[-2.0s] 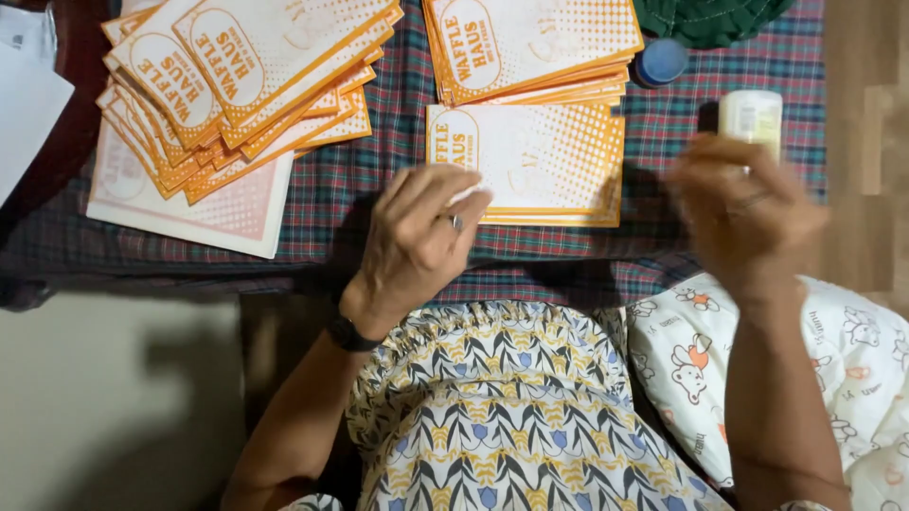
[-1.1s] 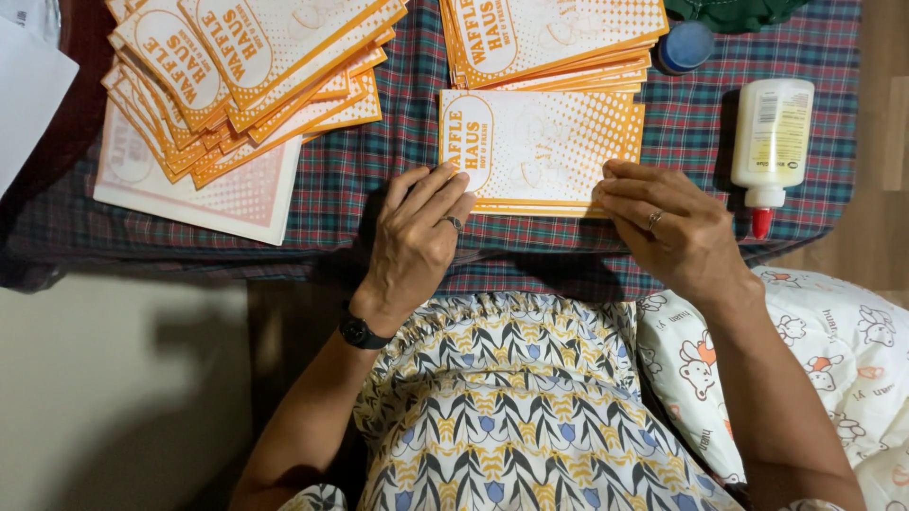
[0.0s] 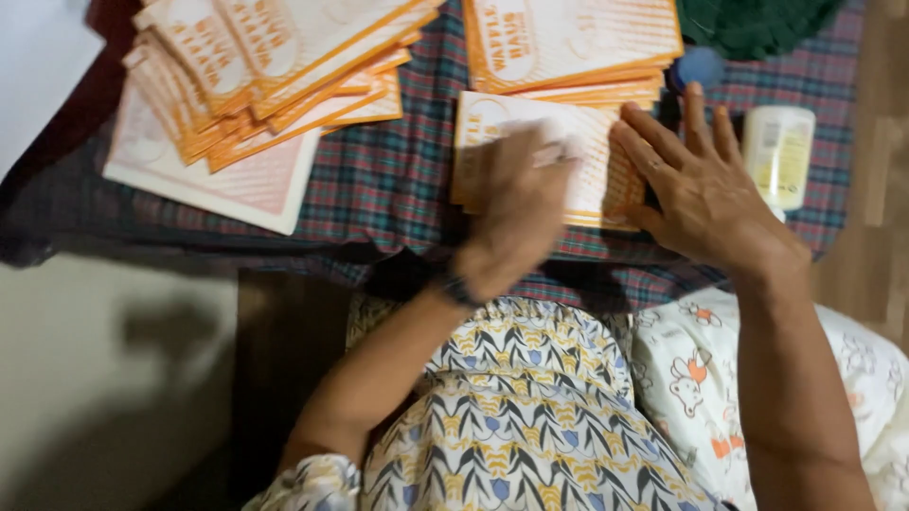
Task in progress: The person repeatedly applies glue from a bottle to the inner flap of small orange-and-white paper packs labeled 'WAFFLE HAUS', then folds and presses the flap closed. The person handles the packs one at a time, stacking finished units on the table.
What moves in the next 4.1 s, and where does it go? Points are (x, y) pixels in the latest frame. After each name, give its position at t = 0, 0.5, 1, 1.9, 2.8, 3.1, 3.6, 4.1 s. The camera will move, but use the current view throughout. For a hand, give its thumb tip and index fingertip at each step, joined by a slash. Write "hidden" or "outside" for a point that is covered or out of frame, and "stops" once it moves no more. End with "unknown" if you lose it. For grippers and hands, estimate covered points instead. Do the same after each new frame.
orange-and-white Waffle Haus paper pack: (557, 156) (553, 161) (552, 158) (553, 156) (554, 157) (557, 158) (544, 192) outside
left hand: (572, 162)/(573, 168) (476, 128)/(459, 92) (468, 203)/(469, 195) (471, 201)/(457, 222) (480, 129)/(459, 93) (502, 127)/(452, 86) (543, 257)/(561, 207) outside/(222, 18)
right hand: (623, 208)/(617, 125) (615, 217)/(620, 118) (617, 218)/(622, 119) (622, 215)/(623, 118) (617, 213)/(619, 113) (623, 219)/(625, 117) (639, 204)/(628, 132) (619, 208)/(616, 158)

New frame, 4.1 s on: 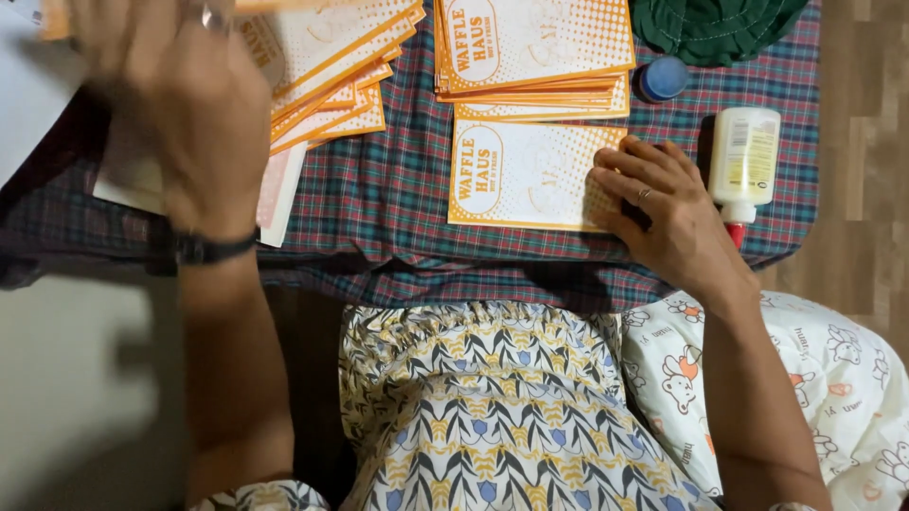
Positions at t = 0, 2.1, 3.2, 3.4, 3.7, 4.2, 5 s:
white glue bottle with red nozzle: (744, 163) (644, 215) (768, 139) (727, 136) (713, 138) (706, 172) (612, 219)
orange-and-white Waffle Haus paper pack: (213, 7) (257, 30) stops
orange-and-white Waffle Haus paper pack: (537, 175) (526, 140) (527, 166) (532, 162) (533, 160) (532, 156) (533, 151)
left hand: (193, 18)/(205, 52) (580, 202)/(563, 222) (550, 201)/(561, 177) (558, 195)/(571, 134) (582, 222)/(572, 141) (579, 221)/(570, 130) (575, 157)/(544, 179)
right hand: (598, 216)/(592, 169) (650, 204)/(635, 207) (752, 155)/(833, 123) (707, 155)/(780, 128) (686, 152)/(750, 143) (682, 190)/(732, 178) (599, 234)/(635, 219)

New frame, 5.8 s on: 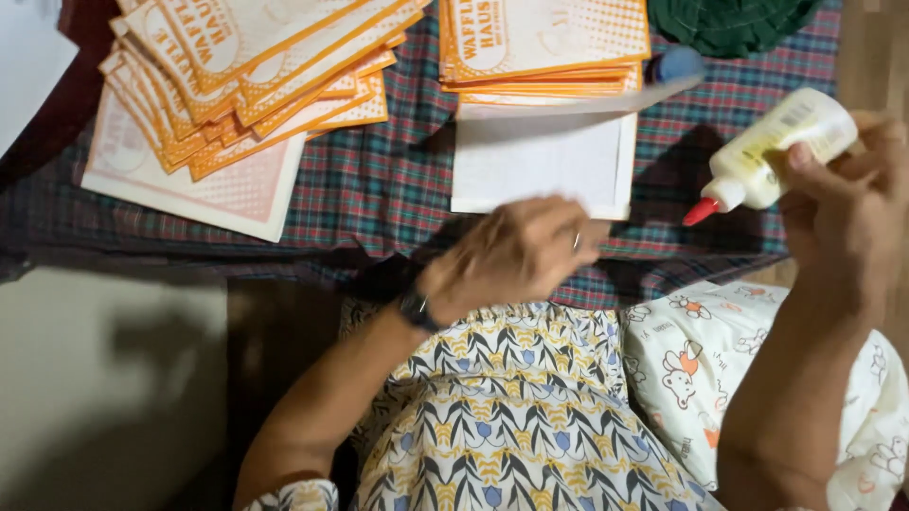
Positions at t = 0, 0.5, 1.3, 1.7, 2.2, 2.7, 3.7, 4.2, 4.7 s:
orange-and-white Waffle Haus paper pack: (545, 153) (556, 153) (555, 155) (555, 157) (546, 158) (546, 156) outside (278, 4) (278, 4)
left hand: (595, 246)/(588, 237) (494, 215)/(501, 202) (485, 210)/(497, 201) (492, 223)/(496, 209) (572, 162)/(577, 148) (439, 137)/(446, 104) (370, 20)/outside (533, 157)/(530, 145) (636, 226)/(600, 210)
right hand: (786, 149)/(835, 125) (727, 166)/(717, 164) (617, 217)/(612, 208) (612, 215)/(616, 151) (616, 216)/(623, 116) (613, 218)/(625, 111) (611, 214)/(577, 188) (708, 192)/(678, 185) (677, 154)/(658, 121)

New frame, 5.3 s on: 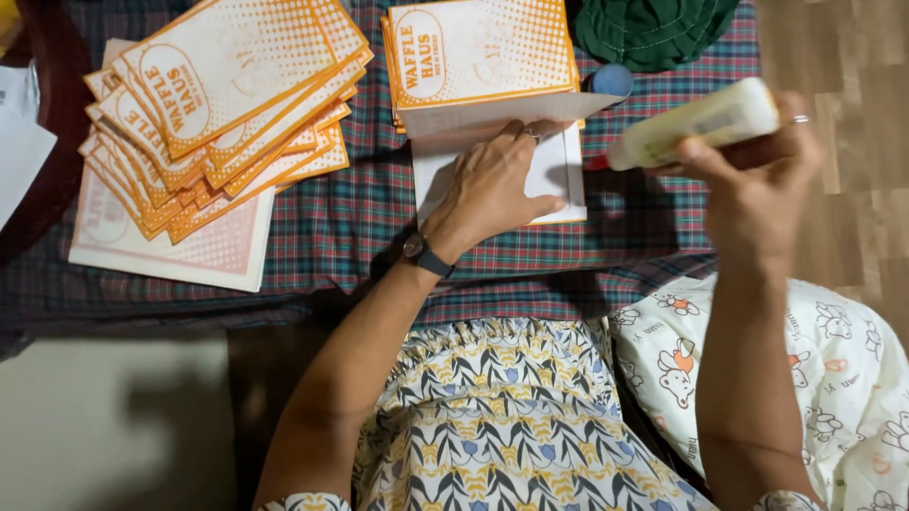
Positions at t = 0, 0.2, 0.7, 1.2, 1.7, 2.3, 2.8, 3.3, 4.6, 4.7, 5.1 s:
white glue bottle with red nozzle: (693, 125) (659, 131) (653, 115) (698, 178) (646, 196) (487, 201) (684, 156) (684, 158) (684, 158) (684, 158) (732, 150)
orange-and-white Waffle Haus paper pack: (500, 159) (499, 161) (499, 161) (500, 152) (499, 151) (492, 147) (495, 169) (494, 170) (226, 80) stops
left hand: (563, 202)/(526, 168) (562, 211)/(539, 145) (563, 240)/(546, 123) (564, 227)/(552, 112) (524, 187)/(536, 143) (534, 127)/(525, 165) (494, 250)/(491, 261) (444, 224)/(457, 215) (421, 147)/(382, 102) (485, 210)/(486, 171) (494, 170)/(483, 171)
right hand: (684, 142)/(733, 112) (640, 150)/(694, 131) (633, 128)/(693, 120) (684, 197)/(720, 183) (631, 213)/(674, 200) (488, 220)/(521, 190) (690, 133)/(703, 96) (563, 221)/(556, 206) (642, 202)/(626, 165) (680, 177)/(715, 135) (705, 176)/(738, 152)

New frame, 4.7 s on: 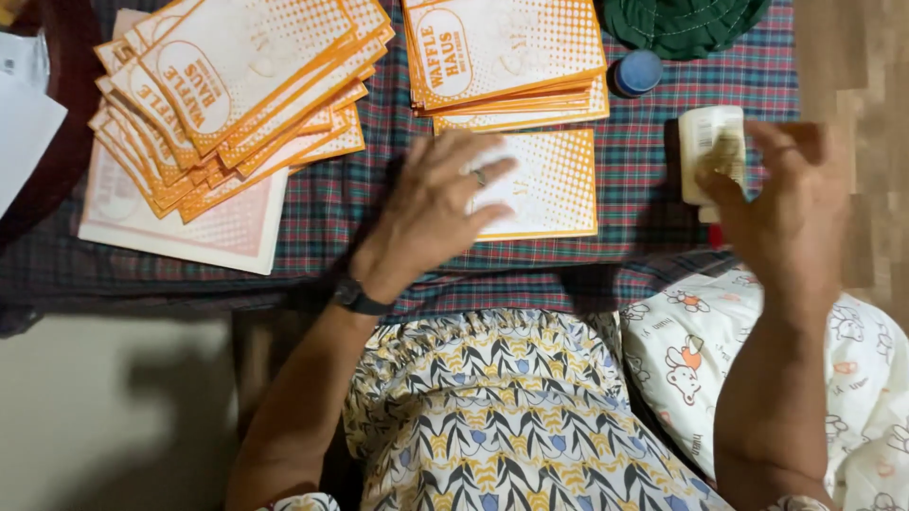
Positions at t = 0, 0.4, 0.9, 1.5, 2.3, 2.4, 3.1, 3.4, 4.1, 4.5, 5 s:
white glue bottle with red nozzle: (712, 159) (762, 148) (735, 144) (681, 140) (676, 158) (674, 143) (710, 184) (700, 194) (510, 228) (648, 143) (707, 128)
orange-and-white Waffle Haus paper pack: (513, 185) (514, 180) (513, 182) (517, 183) (502, 158) (501, 158) (501, 158) (502, 156) (500, 153) (495, 153) (512, 171)
left hand: (502, 203)/(504, 163) (511, 162)/(500, 162) (507, 148)/(484, 161) (616, 283)/(589, 273) (553, 190)/(551, 140) (566, 208)/(554, 145) (573, 227)/(556, 141) (567, 218)/(553, 138) (531, 148)/(545, 148) (541, 182)/(538, 165) (543, 269)/(536, 275)
right hand: (701, 174)/(740, 131) (729, 174)/(764, 150) (693, 161)/(765, 137) (635, 156)/(695, 141) (643, 174)/(691, 157) (640, 159)/(690, 135) (683, 211)/(725, 169) (671, 223)/(720, 188) (496, 249)/(519, 219) (643, 168)/(704, 103) (722, 117)/(731, 82)

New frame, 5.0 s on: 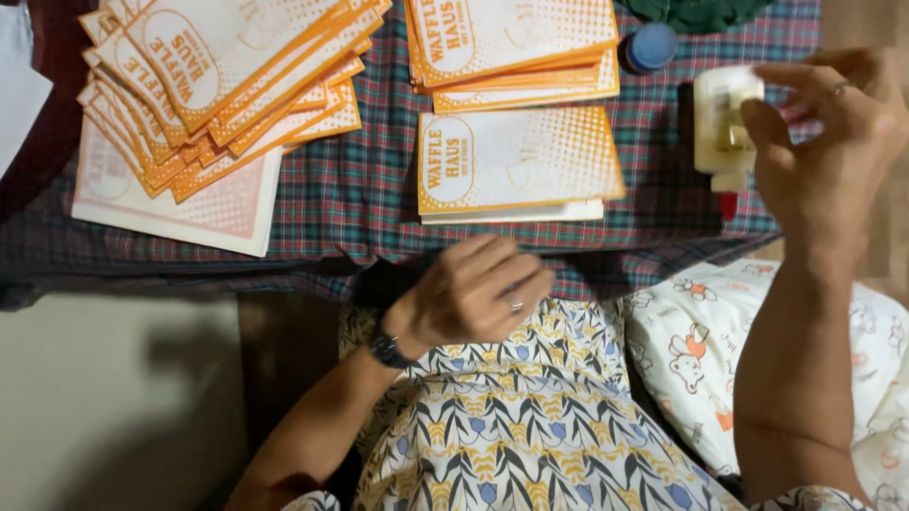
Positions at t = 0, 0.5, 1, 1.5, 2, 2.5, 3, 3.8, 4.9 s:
white glue bottle with red nozzle: (727, 125) (727, 125) (727, 125) (727, 125) (727, 125) (727, 125) (727, 125) (727, 120) (715, 105)
orange-and-white Waffle Haus paper pack: (518, 162) (516, 164) (513, 163) (511, 163) (502, 163) (505, 167) (488, 216) (259, 12) (259, 12)
orange-and-white Waffle Haus paper pack: (516, 31) (516, 31) (516, 31) (516, 31) (516, 31) (516, 31) (518, 39) (526, 146) (528, 135)
left hand: (549, 266)/(542, 272) (466, 216)/(468, 208) (465, 221)/(465, 210) (463, 215)/(459, 215) (521, 149)/(525, 147) (471, 147)/(418, 117) (439, 240)/(489, 200) (510, 187)/(506, 146) (509, 140)/(493, 128)
right hand: (746, 104)/(759, 66) (588, 218)/(578, 208) (582, 217)/(575, 209) (588, 210)/(578, 113) (584, 217)/(572, 114) (606, 175)/(612, 90) (607, 79)/(569, 64) (730, 143)/(746, 115) (668, 132)/(733, 88)

